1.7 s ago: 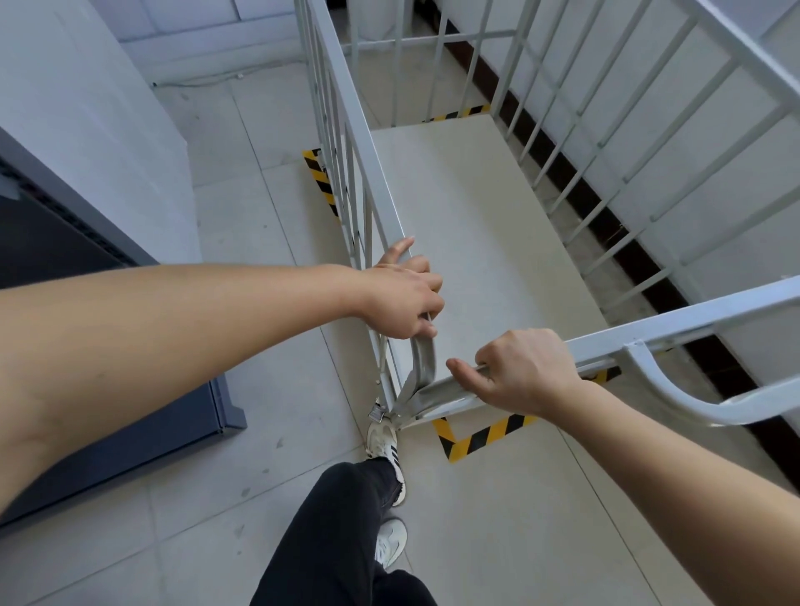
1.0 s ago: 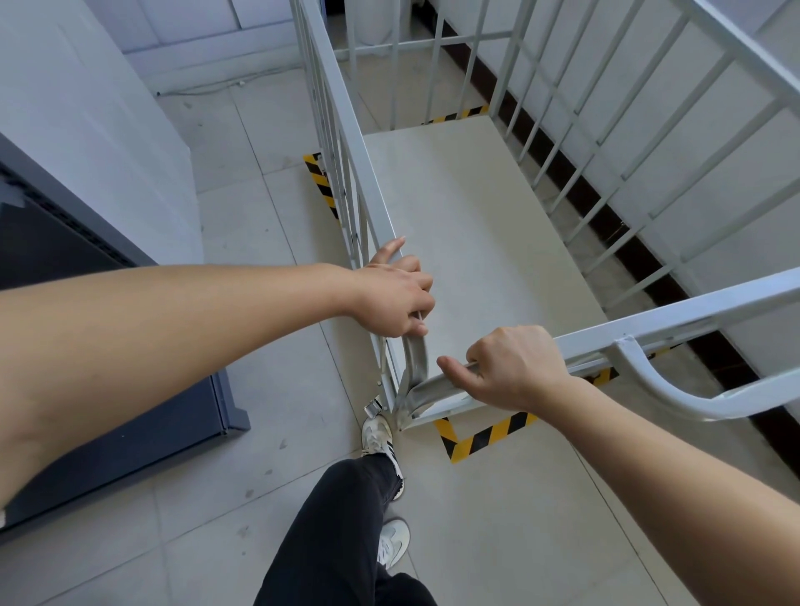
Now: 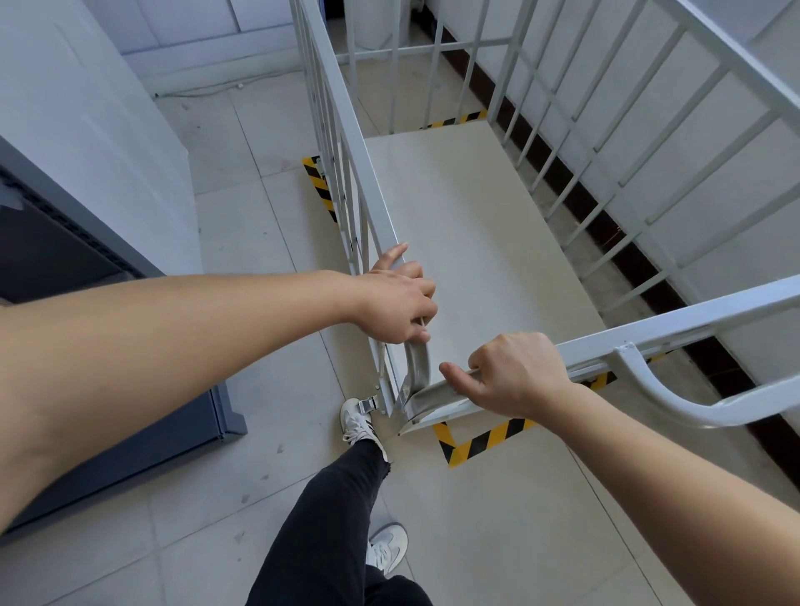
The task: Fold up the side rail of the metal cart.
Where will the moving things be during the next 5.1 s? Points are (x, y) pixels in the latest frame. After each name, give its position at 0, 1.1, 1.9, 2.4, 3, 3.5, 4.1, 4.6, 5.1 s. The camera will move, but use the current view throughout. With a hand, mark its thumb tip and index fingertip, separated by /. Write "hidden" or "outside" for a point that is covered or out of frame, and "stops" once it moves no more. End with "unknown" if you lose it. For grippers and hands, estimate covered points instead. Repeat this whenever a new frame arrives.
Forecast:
white metal cage cart: (476, 237) (477, 216) (471, 211) (468, 200) (464, 205) (453, 198) (449, 218) (454, 204) (452, 196)

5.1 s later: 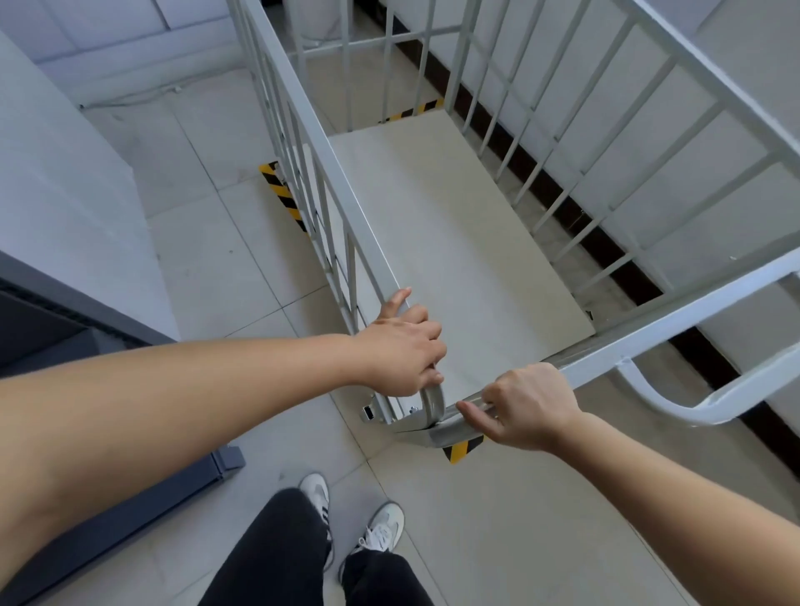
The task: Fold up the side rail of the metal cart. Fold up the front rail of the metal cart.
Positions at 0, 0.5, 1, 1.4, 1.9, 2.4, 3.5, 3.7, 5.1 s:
white metal cage cart: (448, 240) (438, 239) (491, 257) (561, 283) (600, 269) (632, 234) (666, 260) (660, 251) (722, 272)
left hand: (445, 368)/(426, 363) (444, 367)/(425, 358) (463, 363)/(437, 357) (587, 344)/(561, 361) (660, 330)/(620, 352) (683, 338)/(606, 347) (698, 342)/(614, 358) (688, 340)/(606, 356) (744, 372)/(696, 408)
right hand: (462, 398)/(522, 411) (462, 399)/(521, 413) (472, 391)/(500, 381) (620, 367)/(621, 363) (698, 319)/(679, 296) (721, 308)/(711, 294) (717, 312)/(716, 297) (724, 313)/(719, 296) (783, 340)/(769, 352)

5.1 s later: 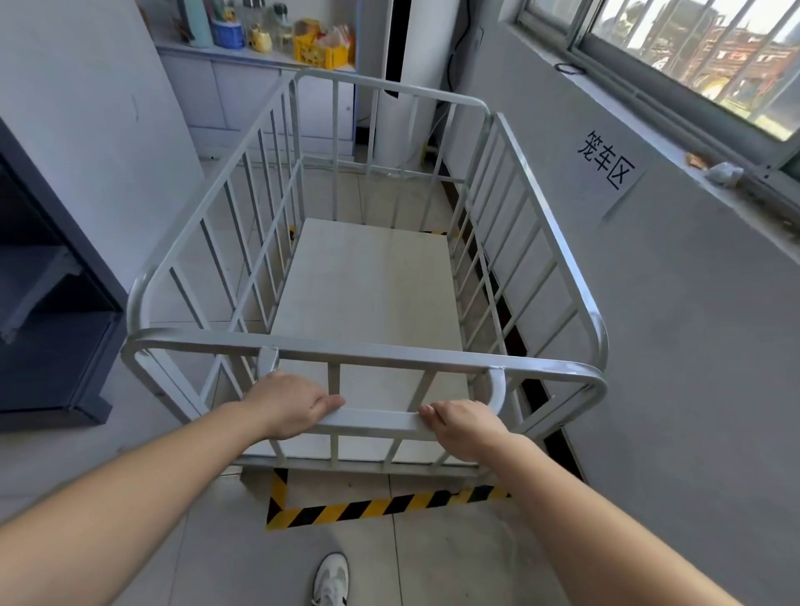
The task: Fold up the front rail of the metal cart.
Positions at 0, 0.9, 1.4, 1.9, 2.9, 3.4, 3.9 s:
white metal cage cart: (371, 312) (387, 284) (424, 289) (462, 282) (504, 280) (496, 290) (489, 296)
left hand: (349, 398)/(307, 419) (364, 407)/(314, 432) (399, 407)/(345, 436) (472, 391)/(417, 417) (534, 395)/(486, 419) (524, 396)/(481, 429) (502, 381)/(482, 397)
right hand: (419, 403)/(432, 427) (409, 405)/(432, 435) (440, 412)/(463, 436) (498, 388)/(507, 413) (559, 385)/(571, 410) (559, 385)/(560, 403) (558, 383)/(570, 401)

